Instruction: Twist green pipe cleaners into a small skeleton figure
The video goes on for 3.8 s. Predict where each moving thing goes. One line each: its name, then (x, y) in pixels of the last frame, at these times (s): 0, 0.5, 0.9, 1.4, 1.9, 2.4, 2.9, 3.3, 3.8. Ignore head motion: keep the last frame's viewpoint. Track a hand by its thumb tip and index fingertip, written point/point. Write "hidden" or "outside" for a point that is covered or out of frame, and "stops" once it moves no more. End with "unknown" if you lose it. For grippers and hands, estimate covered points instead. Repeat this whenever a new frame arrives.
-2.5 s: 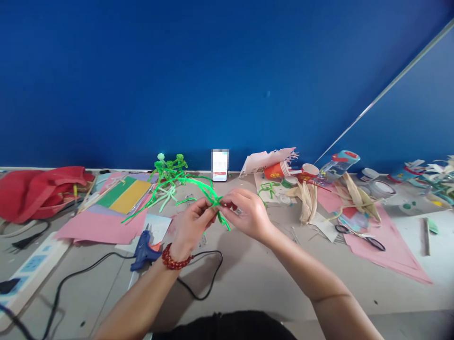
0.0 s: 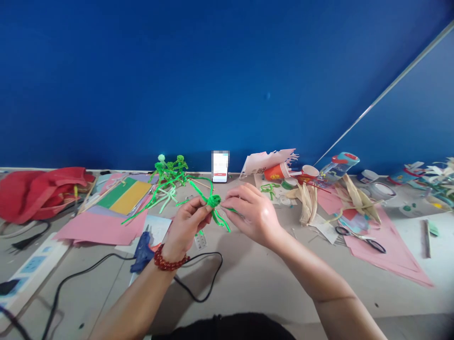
green pipe cleaner skeleton figure: (214, 205) (217, 215) (216, 221) (221, 221) (222, 223) (225, 225) (220, 219) (214, 211) (213, 205)
left hand: (213, 205)/(206, 212) (216, 217)/(210, 225) (217, 226)/(214, 231) (220, 225)/(215, 230) (217, 228)/(216, 235) (218, 228)/(219, 236) (216, 222)/(217, 225) (214, 211)/(211, 210) (213, 206)/(207, 211)
right hand: (228, 206)/(221, 209) (225, 214)/(224, 217) (224, 226)/(224, 220) (223, 219)/(220, 201) (221, 214)/(218, 183) (220, 220)/(223, 211) (224, 214)/(227, 215) (222, 215)/(220, 217) (225, 211)/(219, 213)

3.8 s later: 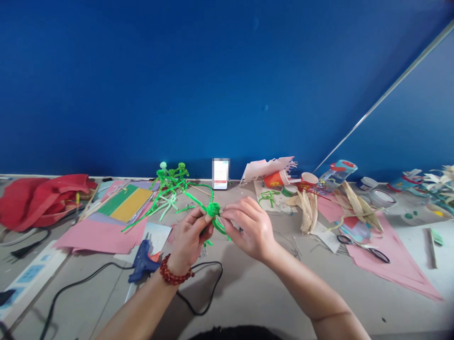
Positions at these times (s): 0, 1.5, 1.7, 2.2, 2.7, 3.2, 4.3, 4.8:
green pipe cleaner skeleton figure: (214, 212) (221, 226) (222, 229) (219, 228) (222, 229) (223, 228) (224, 223) (224, 220)
left hand: (213, 214)/(208, 218) (216, 228)/(216, 233) (214, 233)/(218, 232) (209, 230)/(214, 228) (212, 232)/(220, 227) (213, 232)/(220, 228) (221, 226)/(223, 231) (223, 223)/(226, 228)
right hand: (226, 219)/(219, 221) (229, 231)/(231, 219) (228, 236)/(235, 232) (230, 235)/(229, 233) (231, 235)/(234, 231) (231, 234)/(234, 231) (232, 224)/(236, 223) (232, 219)/(231, 210)

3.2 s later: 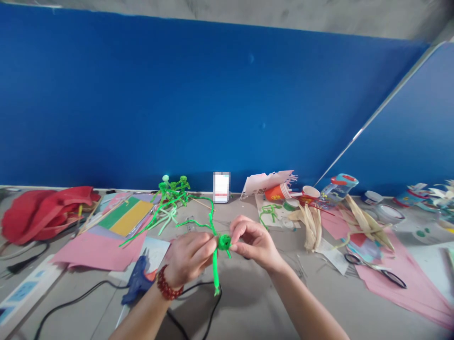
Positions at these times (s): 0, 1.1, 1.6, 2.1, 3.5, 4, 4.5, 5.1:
green pipe cleaner skeleton figure: (222, 244) (224, 238) (224, 235) (224, 237) (221, 267) stops
left hand: (213, 248)/(220, 244) (221, 242)/(223, 247) (223, 239)/(225, 244) (222, 242)/(225, 241) (219, 274)/(221, 255) (216, 269)/(218, 260) (217, 270)/(215, 262) (219, 274)/(218, 266)
right hand: (230, 250)/(233, 247) (231, 240)/(235, 238) (231, 235)/(230, 225) (230, 237)/(226, 232) (230, 265)/(228, 266) stops

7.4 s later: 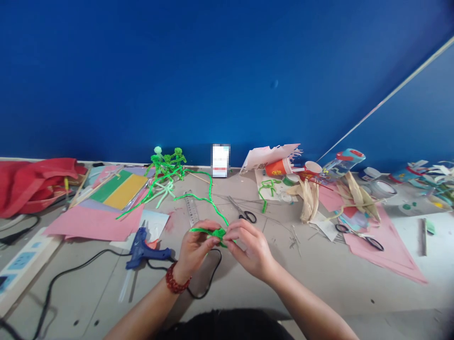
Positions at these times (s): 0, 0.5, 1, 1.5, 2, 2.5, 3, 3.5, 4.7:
green pipe cleaner skeleton figure: (219, 234) (218, 234) (216, 237) (216, 237) (218, 236) (219, 237) (216, 243) (216, 245) (221, 243)
left hand: (217, 238)/(216, 231) (217, 235)/(214, 229) (213, 229)/(215, 228) (216, 229)/(215, 229) (218, 233)/(217, 229) (217, 234)/(215, 232) (217, 235)/(216, 233) (218, 236)/(217, 233) (220, 250)/(220, 233)
right hand: (228, 240)/(224, 242) (227, 235)/(226, 235) (226, 232)/(226, 234) (223, 239)/(225, 242) (224, 234)/(228, 236) (224, 236)/(222, 230) (220, 239)/(218, 236) (221, 241)/(218, 237) (226, 251)/(226, 235)

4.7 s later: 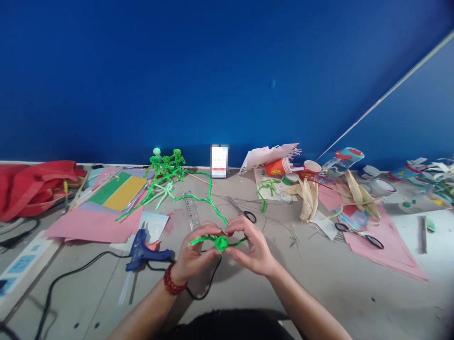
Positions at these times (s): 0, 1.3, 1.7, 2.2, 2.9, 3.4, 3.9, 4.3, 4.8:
green pipe cleaner skeleton figure: (221, 244) (230, 229) (225, 235) (221, 234) (220, 233) (220, 233) (220, 234) (219, 236) (198, 220)
left hand: (219, 251)/(219, 234) (206, 237)/(210, 232) (218, 240)/(224, 221) (220, 233)/(222, 223) (220, 232)/(221, 224) (221, 232)/(219, 225) (220, 235)/(219, 226) (220, 235)/(218, 229) (195, 215)/(195, 210)
right hand: (225, 251)/(226, 235) (233, 233)/(232, 226) (232, 237)/(225, 231) (232, 230)/(227, 222) (228, 231)/(223, 230) (227, 231)/(223, 231) (228, 234)/(229, 229) (225, 237)/(222, 233) (238, 224)/(235, 223)

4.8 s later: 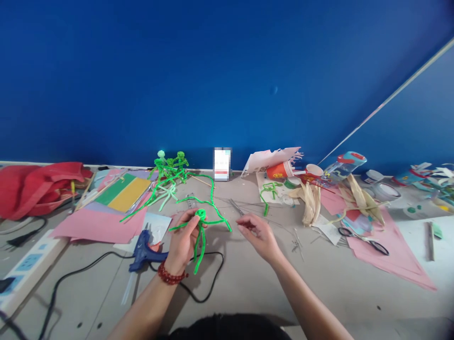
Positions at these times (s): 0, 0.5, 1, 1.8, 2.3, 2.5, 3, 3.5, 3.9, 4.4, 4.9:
green pipe cleaner skeleton figure: (201, 222) (208, 227) (215, 236) (204, 229) (210, 232) (209, 231) (210, 233) (216, 236) (217, 237) (215, 246) (215, 245)
black-handled scissors: (240, 212) (240, 212) (240, 212) (240, 212) (240, 212) (240, 212) (240, 212) (245, 220) (251, 210) (218, 213) (248, 206)
long green pipe cleaner: (211, 203) (211, 203) (211, 203) (211, 203) (211, 203) (211, 203) (211, 203) (211, 203) (211, 203) (209, 205) (222, 209)
left hand: (198, 216)/(198, 212) (208, 227)/(205, 218) (214, 235)/(216, 225) (203, 226)/(204, 219) (208, 230)/(209, 222) (207, 230)/(208, 221) (209, 230)/(211, 222) (215, 234)/(216, 225) (216, 236)/(218, 228) (213, 248)/(217, 237) (212, 247)/(217, 236)
right hand: (240, 226)/(237, 225) (235, 232)/(232, 232) (232, 226)/(230, 226) (267, 195)/(264, 195) (266, 208)/(267, 208) (266, 210)/(265, 210) (252, 211)/(251, 210) (251, 223)/(252, 221) (254, 214)/(256, 213) (223, 220)/(224, 213) (254, 212)/(255, 209)

